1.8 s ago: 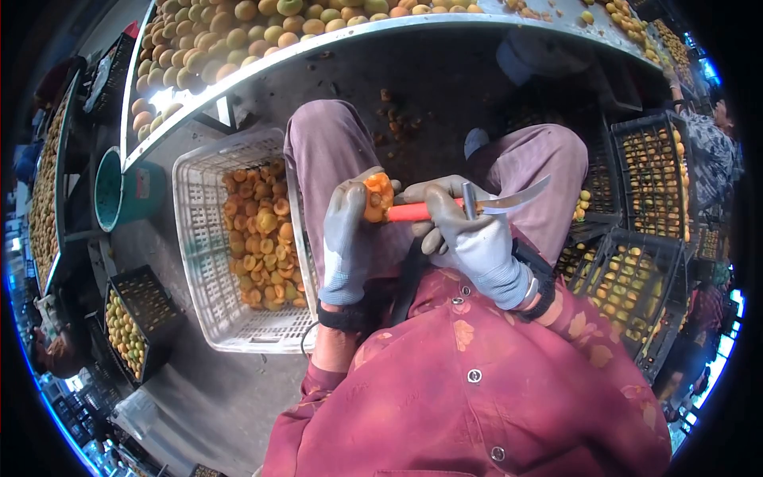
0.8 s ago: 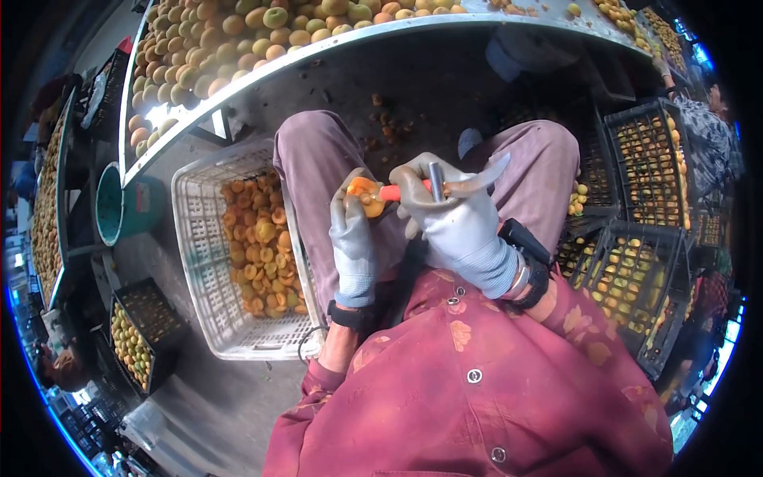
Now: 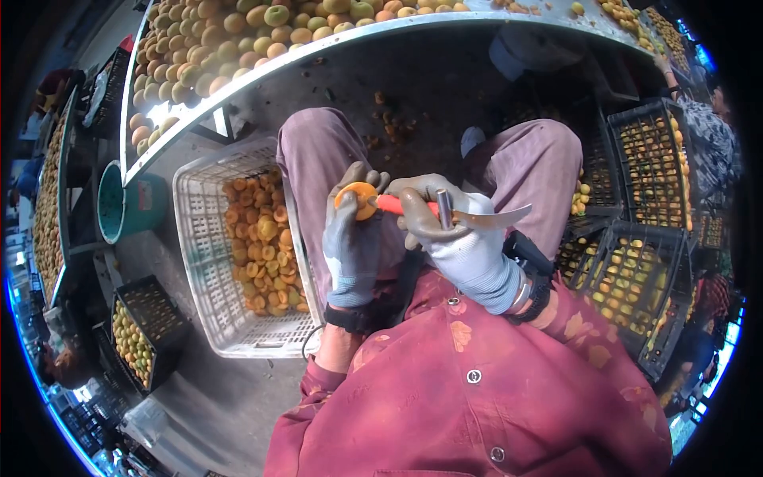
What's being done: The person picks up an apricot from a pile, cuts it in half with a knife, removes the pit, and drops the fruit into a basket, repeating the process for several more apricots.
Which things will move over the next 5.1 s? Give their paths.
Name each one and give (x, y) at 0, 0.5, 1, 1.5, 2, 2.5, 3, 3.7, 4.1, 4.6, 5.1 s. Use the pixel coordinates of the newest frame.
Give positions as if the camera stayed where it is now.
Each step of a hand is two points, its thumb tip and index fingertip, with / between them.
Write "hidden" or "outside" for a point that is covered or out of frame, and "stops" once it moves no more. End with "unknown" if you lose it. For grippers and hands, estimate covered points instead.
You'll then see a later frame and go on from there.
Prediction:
red-handled knife with curved blade: (441, 213) (432, 198) (496, 177) (586, 141) (577, 145) (553, 146) (515, 167) (492, 202) (483, 207) (474, 202) (470, 197)
orange apricot half: (356, 200) (358, 198) (236, 229) hidden hidden hidden hidden hidden hidden hidden hidden
yellow-orange apricot: hidden hidden hidden hidden outside (348, 12) (418, 128) (428, 187) (435, 177) stops
left hand: (345, 194)/(358, 168) (353, 195)/(356, 168) (230, 226)/(228, 202) (251, 110)/(253, 101) outside (373, 23)/outside (448, 158)/(423, 72) (444, 212)/(442, 139) (442, 183)/(449, 141) (433, 164)/(452, 140) (438, 166)/(451, 152)
right hand: (409, 213)/(398, 189) (398, 199)/(394, 179) (492, 148)/(463, 158) (591, 120)/(567, 132) (565, 128)/(553, 145) (549, 132)/(531, 135) (511, 175)/(497, 157) (487, 219)/(494, 207) (468, 217)/(481, 215) (464, 212)/(469, 189) (461, 207)/(466, 196)

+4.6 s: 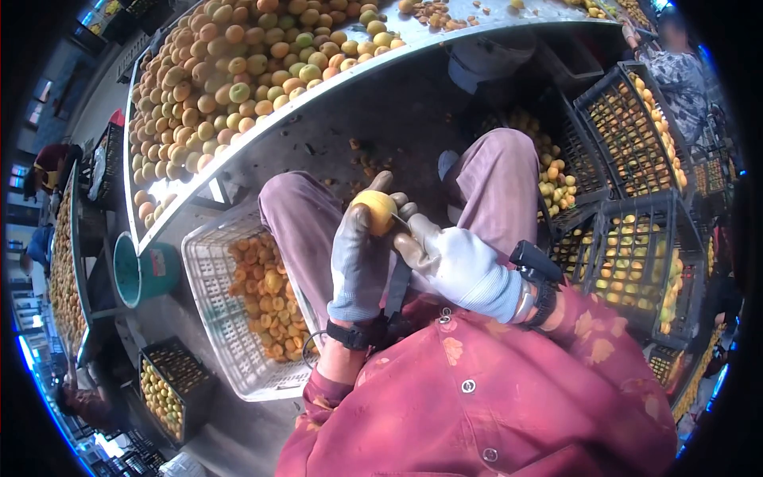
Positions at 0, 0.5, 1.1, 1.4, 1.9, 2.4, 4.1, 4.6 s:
red-handled knife with curved blade: (412, 230) (409, 227) (402, 235) (399, 238) (406, 248) (408, 240) (250, 274) (291, 223)
yellow-orange apricot: (373, 212) (374, 213) (378, 221) (373, 227) (369, 232) (371, 225) (312, 290) (307, 273)
left hand: (357, 210)/(385, 181) (371, 209)/(389, 191) (378, 212)/(384, 198) (371, 218)/(376, 195) (351, 215)/(382, 216) (353, 211)/(391, 219) (318, 280)/(304, 271) (272, 269)/(311, 244)
right hand: (401, 241)/(410, 220) (399, 238)/(409, 226) (396, 245)/(409, 241) (388, 246)/(383, 250) (395, 256)/(412, 245) (395, 245)/(392, 206) (262, 282)/(222, 238) (254, 229)/(266, 214)

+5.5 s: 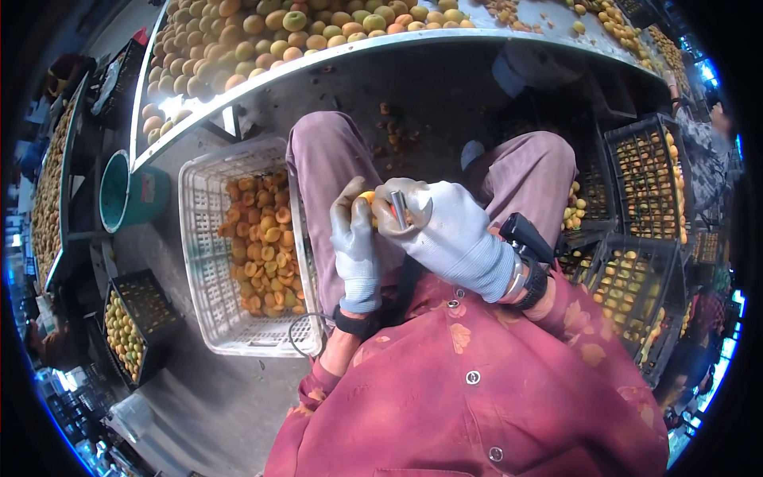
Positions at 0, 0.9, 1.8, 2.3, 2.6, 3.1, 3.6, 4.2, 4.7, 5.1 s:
red-handled knife with curved blade: (402, 211) (410, 168) (448, 201) (443, 200) (443, 191) (442, 210) (435, 200) (441, 197) (447, 202) (454, 198)
left hand: (353, 199)/(356, 182) (364, 203)/(364, 184) (335, 196)/(348, 176) (325, 199)/(347, 177) (334, 196)/(354, 178) (335, 198)/(356, 182) (344, 200)/(362, 186) (340, 201)/(367, 182) (374, 205)/(376, 188) (362, 206)/(381, 193)
right hand: (378, 212)/(385, 205) (388, 179)/(395, 196) (414, 196)/(404, 189) (411, 195)/(396, 190) (429, 172)/(400, 183) (417, 194)/(397, 189) (432, 182)/(401, 192) (435, 176)/(403, 188) (436, 180)/(407, 185) (450, 176)/(425, 186)

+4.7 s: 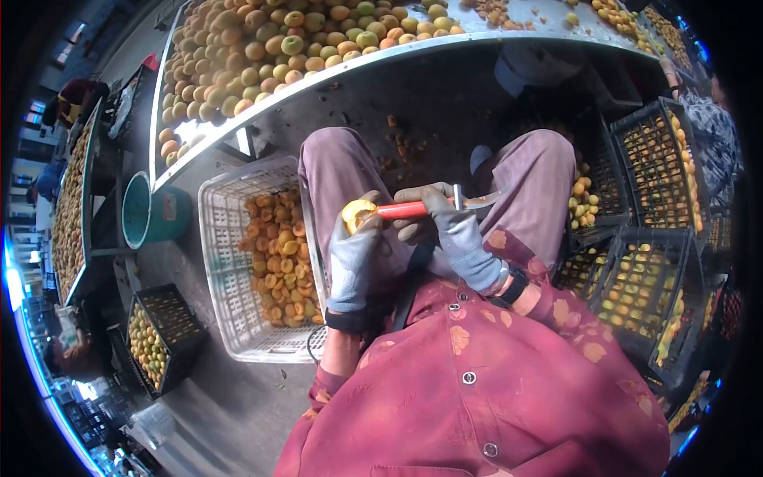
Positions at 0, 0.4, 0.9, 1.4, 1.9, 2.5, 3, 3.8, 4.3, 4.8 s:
red-handled knife with curved blade: (439, 206) (445, 202) (385, 211) (423, 148) (424, 140) (557, 164) (566, 166) (563, 161) (529, 180) (494, 177)
yellow-orange apricot: (360, 217) (367, 223) (372, 233) (384, 159) hidden hidden hidden hidden hidden hidden
pale yellow-green apricot: (293, 19) (293, 19) (293, 19) (293, 19) (293, 19) (293, 19) (293, 19) (301, 7) (359, 23) (399, 134)
left hand: (371, 213)/(375, 198) (357, 215)/(378, 202) (365, 224)/(379, 219) (275, 221)/(296, 203) (278, 203)/(286, 187) (460, 21)/(460, 36) outside (319, 18)/(317, 7) (363, 20)/(361, 10) (419, 150)/(391, 96)
right hand: (425, 186)/(401, 193) (438, 181)/(417, 192) (362, 225)/(372, 213) (378, 150)/(376, 142) (390, 123)/(377, 130) (550, 143)/(528, 141) (561, 150)/(537, 148) (558, 150)/(533, 148) (519, 170)/(503, 168) (488, 177)/(463, 185)

